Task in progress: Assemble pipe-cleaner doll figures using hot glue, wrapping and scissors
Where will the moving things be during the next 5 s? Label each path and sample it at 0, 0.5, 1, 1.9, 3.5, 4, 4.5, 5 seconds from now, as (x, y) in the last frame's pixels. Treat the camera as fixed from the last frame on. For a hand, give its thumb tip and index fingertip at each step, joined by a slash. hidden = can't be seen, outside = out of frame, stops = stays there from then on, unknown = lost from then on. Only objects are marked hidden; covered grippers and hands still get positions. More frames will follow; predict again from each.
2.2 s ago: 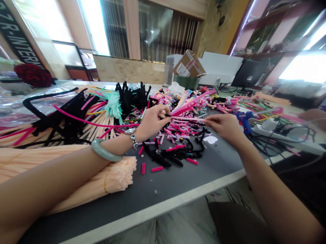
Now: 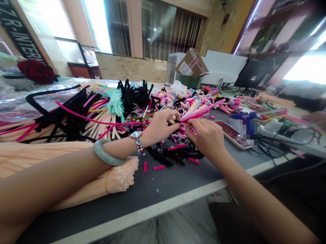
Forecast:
pink and peach pipe-cleaner doll bundle: (190, 116) (184, 111) (183, 109) (183, 109) (186, 110) (189, 115) (191, 117) (194, 121)
blue hot glue gun: (248, 119) (248, 119) (248, 119) (248, 119) (248, 119) (248, 117) (248, 115) (274, 86)
left hand: (179, 124)/(179, 123) (174, 120)/(174, 119) (172, 118)/(171, 117) (170, 118)/(171, 116) (173, 119)/(173, 117) (174, 121)/(176, 120) (176, 122)/(180, 120) (176, 124)/(183, 123)
right hand: (190, 125)/(190, 128) (200, 121)/(200, 121) (215, 121)/(212, 123) (212, 129)/(207, 124) (243, 126)/(253, 131) unknown

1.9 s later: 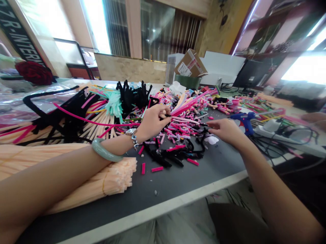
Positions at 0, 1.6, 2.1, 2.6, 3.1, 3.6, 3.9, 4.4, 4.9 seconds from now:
pink and peach pipe-cleaner doll bundle: (181, 110) (184, 111) (187, 116) (189, 118) (192, 122) (191, 128) (191, 129) (190, 132) (190, 135)
blue hot glue gun: (245, 119) (245, 119) (245, 117) (245, 116) (268, 89) (230, 110) (221, 115) (221, 119) (219, 122)
left hand: (168, 119)/(169, 117) (171, 120)/(172, 118) (173, 122)/(175, 120) (174, 123)/(178, 121) (174, 125)/(182, 124) (172, 127)/(184, 127) (174, 128)/(181, 128) stops
right hand: (211, 130)/(206, 125) (242, 127)/(251, 131) unknown

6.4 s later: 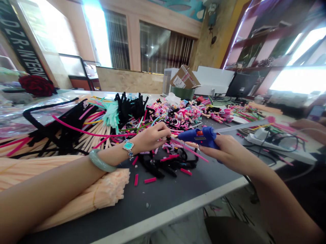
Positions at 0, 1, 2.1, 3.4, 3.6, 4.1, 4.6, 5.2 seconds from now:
pink and peach pipe-cleaner doll bundle: (182, 143) (182, 139) (182, 139) (180, 134) (181, 137) (180, 139) stops
blue hot glue gun: (201, 136) (245, 116) hidden (239, 131) stops
right hand: (197, 147)/(213, 155) (235, 127)/(243, 134) unknown

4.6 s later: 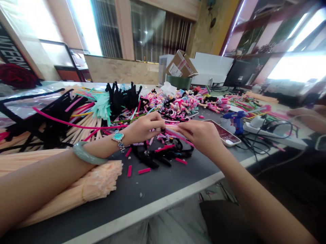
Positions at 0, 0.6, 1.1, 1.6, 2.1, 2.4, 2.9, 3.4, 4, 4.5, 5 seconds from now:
right hand: (177, 128)/(179, 130) (183, 131)/(185, 133) (187, 127)/(188, 129) (180, 130)/(185, 133) (190, 130)/(196, 137) (184, 129)/(188, 135) (182, 132)/(188, 137) (188, 129)/(195, 136) (180, 130)/(187, 136) (188, 129)/(193, 135) (177, 132)/(183, 136)

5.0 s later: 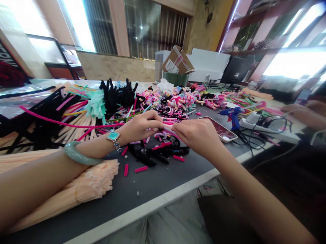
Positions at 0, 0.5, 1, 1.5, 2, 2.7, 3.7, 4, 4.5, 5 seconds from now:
left hand: (159, 129)/(167, 128) (160, 128)/(163, 128) (159, 129)/(162, 128) (159, 128)/(162, 128) (159, 130)/(166, 128) (159, 129)/(169, 127) (159, 128)/(160, 129) (158, 128)/(163, 129) (159, 128)/(161, 128) (157, 126)/(158, 127)
right hand: (174, 130)/(180, 133) (179, 131)/(184, 135) (178, 132)/(183, 135) (177, 129)/(184, 136) (179, 128)/(178, 130) (176, 131)/(176, 130) (171, 129)/(170, 129) (172, 129)/(168, 128) (172, 128)/(169, 127) (173, 127)/(173, 125)

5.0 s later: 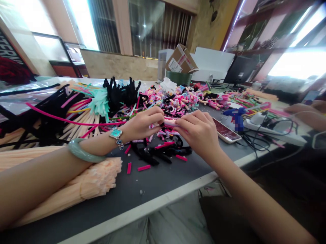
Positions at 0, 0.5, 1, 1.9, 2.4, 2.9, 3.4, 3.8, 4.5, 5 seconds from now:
left hand: (160, 125)/(161, 126) (159, 124)/(161, 126) (158, 125)/(162, 126) (159, 126)/(164, 126) (160, 127)/(169, 128) (161, 129)/(168, 131) (161, 128)/(167, 129) (160, 129)/(166, 132) (162, 130)/(167, 130) (162, 125)/(166, 124)
right hand: (176, 127)/(177, 124) (177, 125)/(177, 126) (176, 128)/(178, 131) (177, 128)/(180, 131) (172, 129)/(180, 127) (171, 134)/(175, 126) (172, 133)/(178, 131) (173, 132)/(183, 136) (175, 135)/(183, 131) (178, 125)/(180, 119)

